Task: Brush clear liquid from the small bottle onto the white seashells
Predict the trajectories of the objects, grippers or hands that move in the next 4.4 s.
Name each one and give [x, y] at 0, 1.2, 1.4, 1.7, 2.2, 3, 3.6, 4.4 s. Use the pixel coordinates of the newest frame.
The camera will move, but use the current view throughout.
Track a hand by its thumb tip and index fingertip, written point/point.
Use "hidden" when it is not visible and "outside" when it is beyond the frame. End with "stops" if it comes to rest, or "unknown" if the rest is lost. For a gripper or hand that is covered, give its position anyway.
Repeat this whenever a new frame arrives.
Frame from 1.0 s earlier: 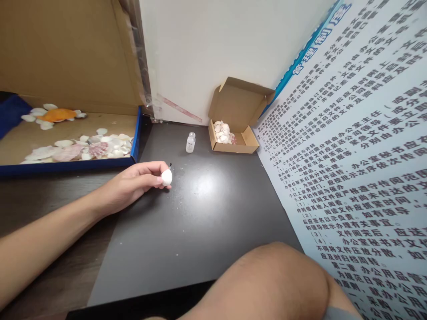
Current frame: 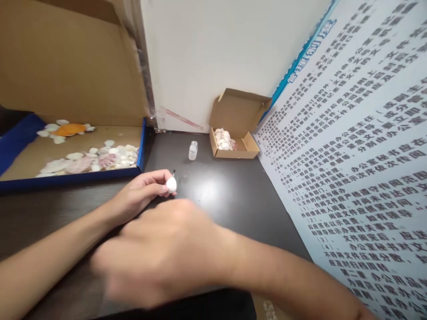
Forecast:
black bottle cap with brush: hidden [198, 173] [189, 180] [189, 179] [192, 177] [189, 181] stops
small white seashell: [171, 184] [167, 178] [164, 176] [166, 179] [167, 182] [167, 181] [168, 180] [167, 178]
left hand: [171, 188]/[169, 191] [170, 181]/[167, 185] [167, 181]/[164, 183] [167, 183]/[164, 184] [167, 186]/[164, 188] [169, 185]/[167, 187] stops

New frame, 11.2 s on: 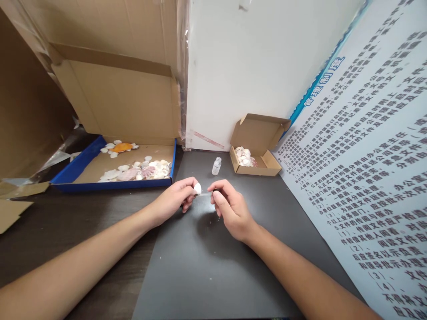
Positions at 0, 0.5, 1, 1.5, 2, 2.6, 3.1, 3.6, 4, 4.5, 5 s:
black bottle cap with brush: [216, 193] [216, 192] [216, 193] [216, 195] [215, 194] [216, 194] [215, 193] [220, 181] [224, 175] [220, 180] [222, 181]
small white seashell: [197, 188] [197, 189] [181, 176] [162, 169] hidden hidden hidden hidden hidden hidden hidden
small white seashell: [113, 155] [113, 155] [113, 155] [113, 155] hidden hidden [126, 143] [198, 183] [199, 177] [199, 183] [201, 184]
left hand: [199, 192]/[197, 194] [197, 193]/[196, 194] [178, 177]/[173, 183] [161, 166]/[167, 170] [122, 153]/[124, 155] [115, 159]/[115, 154] [134, 146]/[129, 146] [200, 182]/[196, 185] [201, 174]/[197, 184] [205, 184]/[197, 191] [207, 183]/[198, 191]
right hand: [215, 193]/[208, 194] [213, 194]/[210, 193] [212, 194]/[210, 194] [210, 196]/[209, 196] [211, 196]/[210, 195] [210, 196]/[209, 195] [212, 195]/[209, 195] [219, 178]/[219, 184] [218, 175]/[217, 179] [213, 178]/[218, 186] [214, 177]/[219, 186]

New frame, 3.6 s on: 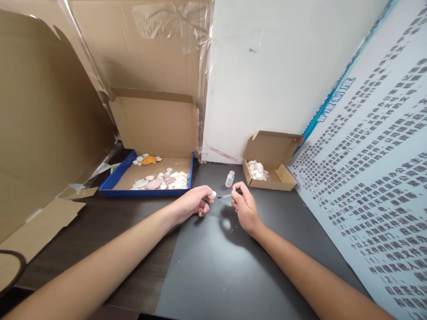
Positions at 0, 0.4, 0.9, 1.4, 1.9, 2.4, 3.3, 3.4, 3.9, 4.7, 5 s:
left hand: [215, 193]/[212, 197] [217, 186]/[212, 195] [221, 196]/[212, 201] [222, 195]/[214, 202] [220, 205]/[214, 209] stops
right hand: [233, 191]/[233, 196] [232, 188]/[231, 191] [227, 190]/[231, 198] [228, 189]/[233, 199] [226, 195]/[234, 204] stops

